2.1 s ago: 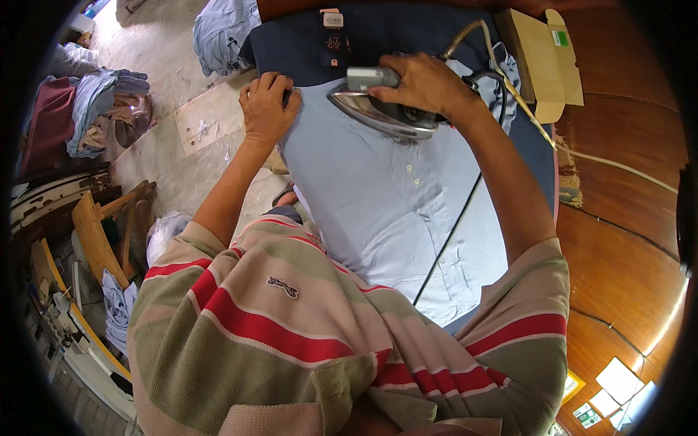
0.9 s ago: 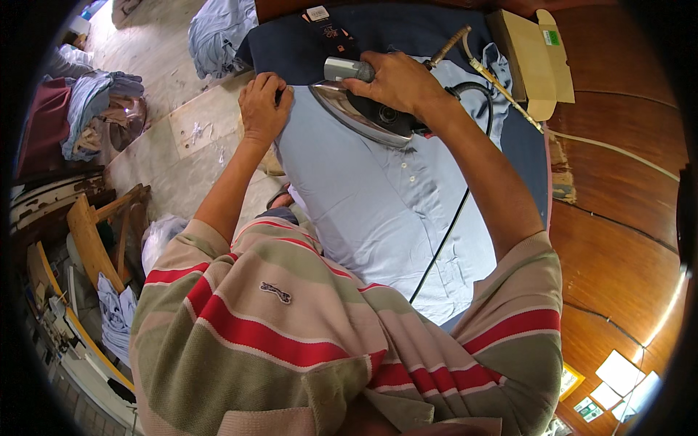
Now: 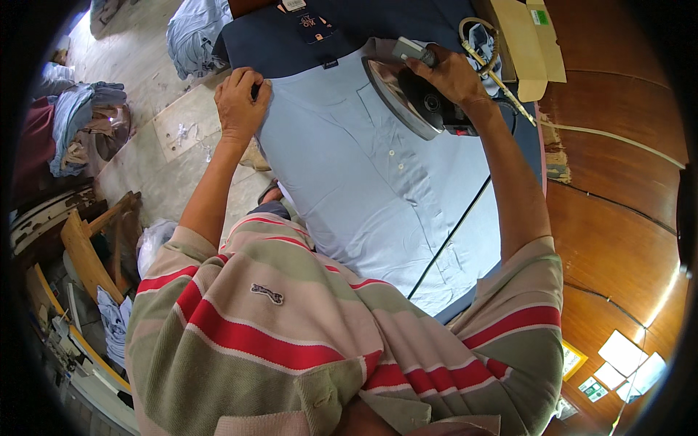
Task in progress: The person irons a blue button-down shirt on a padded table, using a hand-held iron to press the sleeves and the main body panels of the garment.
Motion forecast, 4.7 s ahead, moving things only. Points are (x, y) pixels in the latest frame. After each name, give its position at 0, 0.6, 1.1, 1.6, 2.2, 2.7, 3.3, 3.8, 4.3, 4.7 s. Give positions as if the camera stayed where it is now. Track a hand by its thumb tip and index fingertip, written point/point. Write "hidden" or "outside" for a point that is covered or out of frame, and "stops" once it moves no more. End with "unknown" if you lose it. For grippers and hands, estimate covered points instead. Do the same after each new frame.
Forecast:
steam iron with grey handle: (414, 96) (413, 78) (407, 81) (434, 117) (421, 97) (411, 90) (406, 91) (411, 109) (376, 97) (375, 95)
light blue button-down shirt: (390, 180) (393, 175) (394, 175) (391, 170) (391, 170) (391, 170) (391, 170) (391, 170) (373, 176) (374, 175)
left hand: (267, 84)/(259, 81) (265, 83)/(256, 84) (265, 83)/(255, 83) (355, 186)/(367, 157) (406, 351)/(412, 333) (413, 340)/(417, 324) (412, 331)/(405, 312) (384, 250)/(385, 237) (281, 55)/(277, 55) (282, 56)/(278, 57)
right hand: (405, 66)/(420, 55) (401, 41)/(419, 36) (390, 43)/(413, 35) (439, 91)/(453, 76) (414, 61)/(433, 56) (403, 44)/(423, 43) (394, 49)/(414, 46) (409, 68)/(428, 64) (382, 56)/(406, 64) (381, 60)/(405, 64)

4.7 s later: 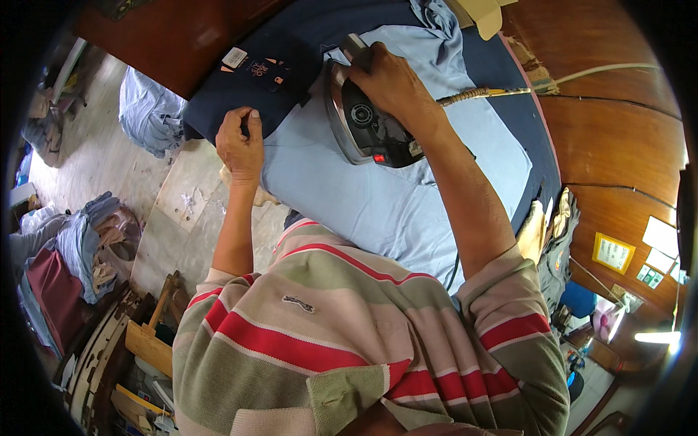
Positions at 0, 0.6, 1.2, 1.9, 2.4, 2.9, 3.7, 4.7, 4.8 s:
steam iron with grey handle: (362, 116) (419, 212) (496, 258) (529, 248) (529, 252) stops
light blue button-down shirt: (390, 180) (389, 151) (420, 178) (397, 169) (388, 169) (413, 173) (407, 144) (399, 149) (399, 149)
left hand: (254, 111)/(250, 113) (250, 110)/(248, 110) (346, 128)/(348, 117) (358, 22)/(350, 5) outside (357, 109)/(358, 82) (262, 137)/(250, 133) (369, 99)/(381, 72) (399, 114)/(409, 88)
right hand: (348, 74)/(370, 64) (429, 199)/(437, 172) (514, 251)/(522, 239) (541, 213)/(552, 208) (533, 155)/(535, 156) (466, 258)/(465, 245) (462, 289)/(467, 283) (495, 216)/(504, 207) (502, 206)/(505, 195)

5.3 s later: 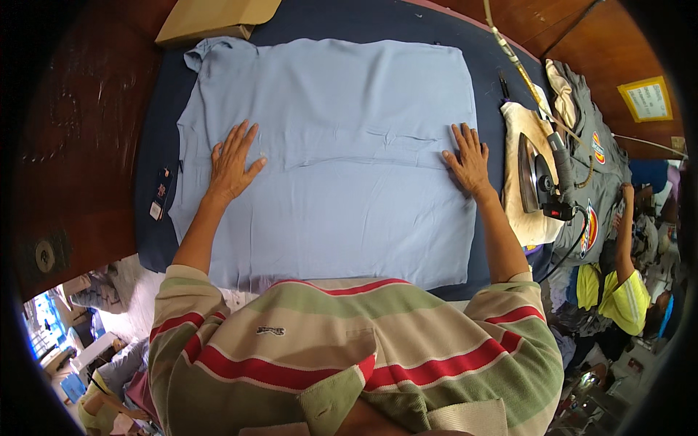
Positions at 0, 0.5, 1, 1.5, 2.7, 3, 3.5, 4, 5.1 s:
steam iron with grey handle: (540, 177) (540, 177) (540, 177) (540, 177) (527, 171) (464, 158) (459, 147) (463, 132) (464, 163)
left hand: (261, 152)/(256, 122) (261, 58)/(265, 41) (354, 131)/(362, 120) (398, 159)/(409, 139) (396, 162)/(410, 131) (397, 161)/(409, 125) (305, 150)/(311, 128) (417, 183)/(429, 162) (207, 164)/(195, 160)
right hand: (444, 148)/(455, 123) (436, 80)/(443, 64) (466, 152)/(467, 148) (449, 180)/(460, 164) (535, 157)/(544, 137) (472, 146)/(473, 129) (464, 133)/(465, 117) (465, 119)/(464, 102) (472, 155)/(473, 136)

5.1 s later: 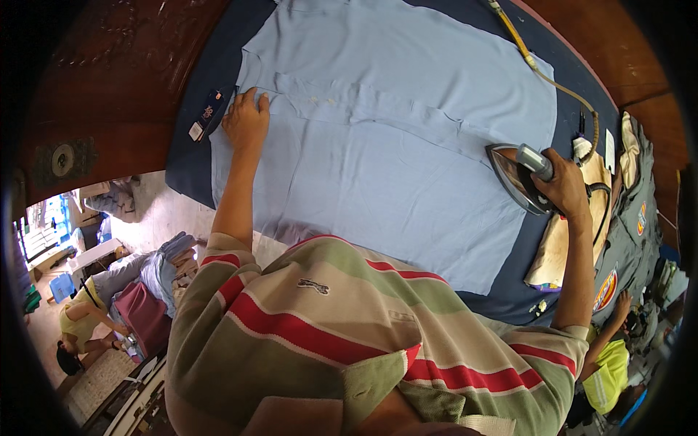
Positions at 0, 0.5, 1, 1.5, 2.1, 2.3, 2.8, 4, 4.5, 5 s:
steam iron with grey handle: (526, 180) (522, 174) (490, 155) (468, 158) (481, 147) (461, 157) (414, 135) (358, 92) (433, 144) (481, 170)
left hand: (263, 97)/(251, 90) (258, 84)/(247, 82) (255, 77)/(245, 79) (253, 78)/(244, 83) (254, 80)/(246, 84) (256, 80)/(247, 82) (258, 77)/(249, 80) (257, 78)/(252, 81) (256, 78)/(250, 82) (250, 79)/(244, 83)
right hand: (537, 177)/(543, 158) (533, 172)/(539, 153) (498, 150)/(504, 130) (476, 147)/(483, 129) (487, 130)/(497, 118) (476, 147)/(481, 128) (423, 116)/(425, 95) (353, 71)/(356, 53) (447, 135)/(446, 112) (487, 158)/(507, 153)

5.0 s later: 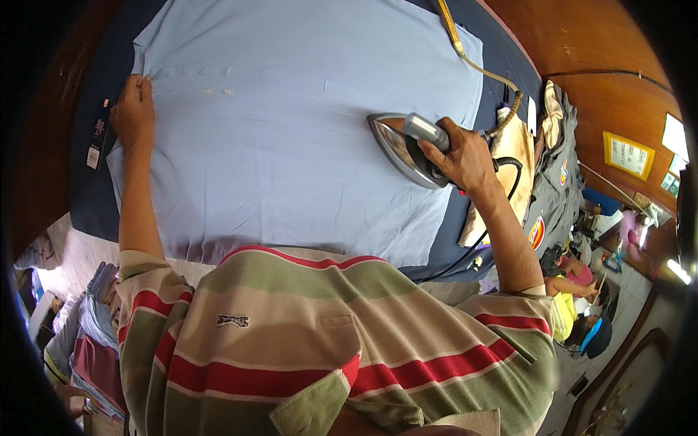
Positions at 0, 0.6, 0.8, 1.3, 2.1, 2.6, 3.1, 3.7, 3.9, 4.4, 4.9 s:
steam iron with grey handle: (412, 150) (395, 136) (372, 121) (370, 122) (370, 130) (367, 149) (361, 147) (354, 143) (354, 148) (409, 154) (458, 178)
left hand: (147, 77)/(141, 82) (146, 76)/(140, 83) (145, 75)/(139, 82) (145, 75)/(139, 83) (144, 73)/(140, 79) (252, 69)/(254, 50) (296, 79)/(286, 72) (292, 79)/(278, 72) (291, 78)/(276, 71) (297, 94)/(307, 67) (280, 101)/(292, 67)
right hand: (422, 140)/(440, 132) (399, 121)/(415, 107) (367, 93)/(390, 86) (359, 87)/(389, 84) (361, 87)/(384, 86) (366, 119)/(385, 109) (360, 111)/(382, 106) (357, 115)/(378, 106) (356, 120)/(377, 111) (421, 116)/(438, 116) (487, 145)/(489, 160)

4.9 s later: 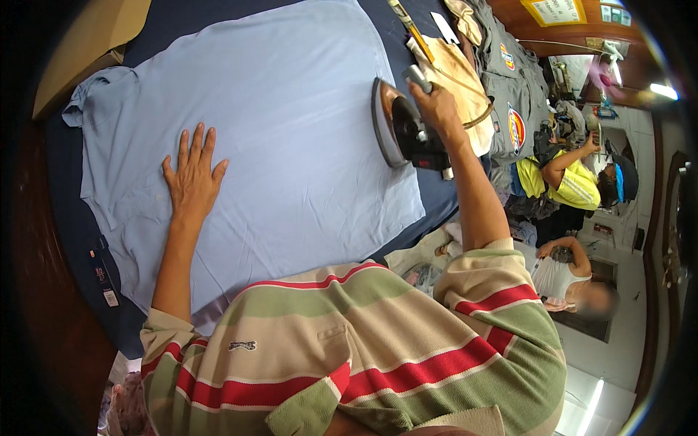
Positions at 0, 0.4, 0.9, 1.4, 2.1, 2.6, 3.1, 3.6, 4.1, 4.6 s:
steam iron with grey handle: (406, 125) (400, 108) (348, 49) (368, 55) (413, 81) (420, 129) (409, 123) (437, 175) (467, 116) (468, 114)
light blue button-down shirt: (251, 153) (251, 153) (251, 153) (251, 153) (251, 153) (251, 153) (251, 153) (251, 153) (251, 153) (233, 158)
left hand: (219, 162)/(210, 130) (216, 159)/(207, 126) (381, 146)/(381, 117) (402, 148)/(397, 123) (372, 127)/(376, 115) (318, 97)/(313, 93) (333, 110)/(336, 86) (329, 117)/(332, 86) (373, 105)/(377, 100) (292, 149)/(282, 144)
right hand: (411, 82)/(425, 92) (397, 66)/(410, 65) (319, 18)/(320, 5) (338, 22)/(338, 11) (388, 44)/(393, 31) (418, 94)/(426, 87) (401, 101)/(405, 89) (442, 145)/(443, 128) (469, 84)/(471, 80) (401, 108)/(400, 99)

